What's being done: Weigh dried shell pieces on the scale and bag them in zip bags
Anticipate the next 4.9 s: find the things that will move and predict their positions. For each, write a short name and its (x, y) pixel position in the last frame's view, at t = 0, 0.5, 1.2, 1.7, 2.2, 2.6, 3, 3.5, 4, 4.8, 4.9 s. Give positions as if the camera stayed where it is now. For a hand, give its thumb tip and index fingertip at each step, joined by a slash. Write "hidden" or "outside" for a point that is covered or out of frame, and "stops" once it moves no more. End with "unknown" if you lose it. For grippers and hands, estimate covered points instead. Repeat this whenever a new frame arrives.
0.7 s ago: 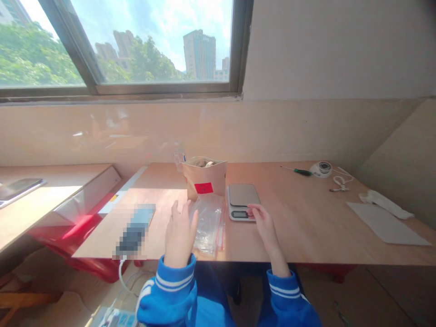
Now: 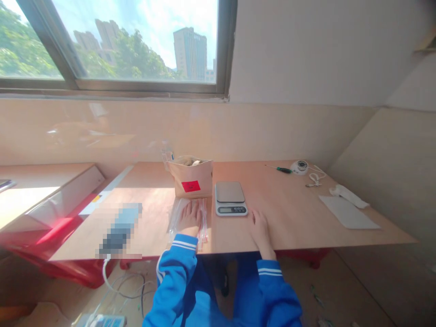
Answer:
brown paper pouch with red label: (192, 178) (192, 178) (192, 178) (192, 178) (192, 191) (193, 189) (193, 184) (193, 184) (193, 184) (195, 183) (197, 181)
left hand: (198, 211)/(196, 201) (193, 211)/(192, 202) (194, 209)/(192, 202) (179, 158)/(175, 150) (181, 190)/(183, 187) (176, 202)/(177, 197) (190, 204)/(179, 202) (191, 201)/(181, 202) unknown
right hand: (251, 213)/(246, 208) (244, 216)/(236, 208) (266, 211)/(264, 207) (263, 201)/(260, 198) (261, 200)/(256, 198) (259, 201)/(254, 199) stops

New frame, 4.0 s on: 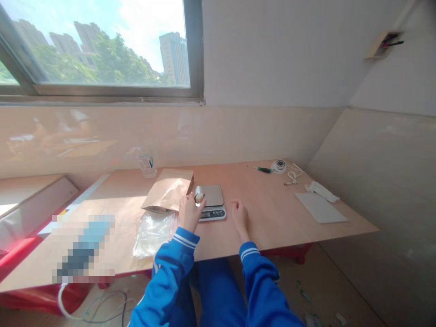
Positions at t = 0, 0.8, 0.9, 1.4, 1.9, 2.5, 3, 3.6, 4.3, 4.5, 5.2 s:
stack of clear zip bags: (154, 234) (154, 234) (154, 234) (145, 233) (141, 228) stops
brown paper pouch with red label: (168, 191) (173, 189) (174, 187) stops
angular tan dried shell piece: hidden hidden hidden hidden hidden (173, 206) (187, 206) (213, 194) stops
curled beige dried shell piece: hidden hidden hidden hidden hidden hidden hidden hidden (176, 203) (176, 207) (204, 199)

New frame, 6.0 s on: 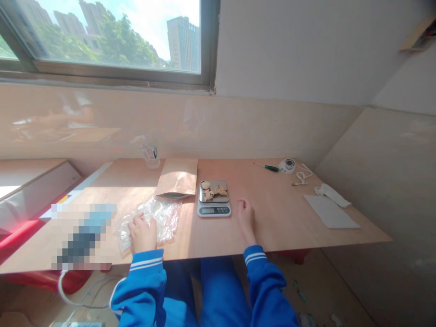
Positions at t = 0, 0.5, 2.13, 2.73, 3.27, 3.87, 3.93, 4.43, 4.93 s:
stack of clear zip bags: (150, 223) (150, 222) (141, 217) stops
round pale dried shell piece: (206, 185) (206, 185) (206, 185) (206, 185) (206, 185) (206, 185) (206, 185) (205, 185) (224, 193)
right hand: (242, 203)/(237, 202) (242, 203)/(237, 203) (241, 203)/(236, 203) (241, 202)/(236, 202) (241, 202)/(236, 202) (241, 203)/(236, 203) (240, 204)/(235, 204) (208, 182)/(208, 178) unknown

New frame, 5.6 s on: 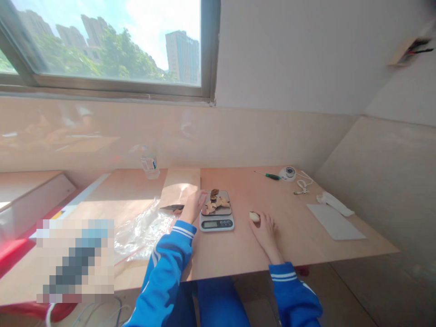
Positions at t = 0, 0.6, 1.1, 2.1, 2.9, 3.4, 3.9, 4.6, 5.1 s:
small dark dried shell sliver: hidden hidden (180, 211) (196, 203) (205, 203) stops
left hand: (205, 195)/(208, 196) (180, 212)/(175, 208) (183, 212)/(177, 211) (196, 206)/(195, 203) (181, 231)/(184, 230) (181, 240)/(186, 240) (172, 237)/(176, 234) (208, 203)/(210, 199) (218, 217)/(216, 203)

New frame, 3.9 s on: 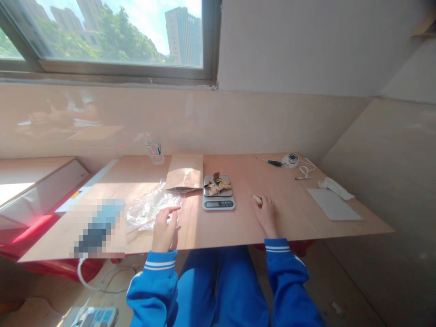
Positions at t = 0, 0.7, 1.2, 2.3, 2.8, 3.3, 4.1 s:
round pale dried shell piece: (257, 199) (257, 199) (257, 198) (259, 197) (259, 196) (259, 198) (249, 195)
left hand: (177, 212)/(181, 211) (210, 185)/(212, 182) (219, 197)/(217, 185) (218, 190)/(220, 184) (216, 187)/(219, 183) unknown
right hand: (255, 198)/(256, 198) (255, 197)/(257, 198) (256, 197)/(258, 196) (257, 196)/(263, 194) (257, 196)/(263, 193) (257, 196)/(263, 194) (230, 197)/(230, 185)

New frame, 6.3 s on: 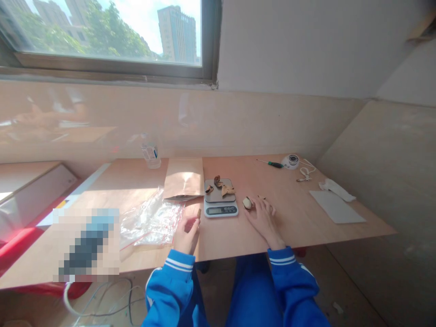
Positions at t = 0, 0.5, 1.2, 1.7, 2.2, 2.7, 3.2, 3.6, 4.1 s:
round pale dried shell piece: (247, 203) (219, 190) (216, 190) stops
angular tan dried shell piece: (228, 190) (228, 190) (228, 190) (228, 190) (228, 190) (227, 190) (256, 196) stops
curled beige dried shell piece: (261, 205) (261, 205) (261, 205) (261, 205) (261, 205) (261, 205) (264, 205) (266, 206) (231, 192)
left hand: (199, 219)/(198, 218) (199, 220)/(198, 219) (199, 221)/(199, 220) (200, 221)/(199, 220) (204, 222)/(202, 222) stops
right hand: (248, 210)/(249, 199) (220, 196)/(221, 187) (255, 207)/(255, 202) (256, 206)/(256, 201) (258, 206)/(258, 199) (230, 194)/(227, 188) (259, 198)/(263, 190) (263, 208)/(264, 196) (236, 177)/(236, 174)

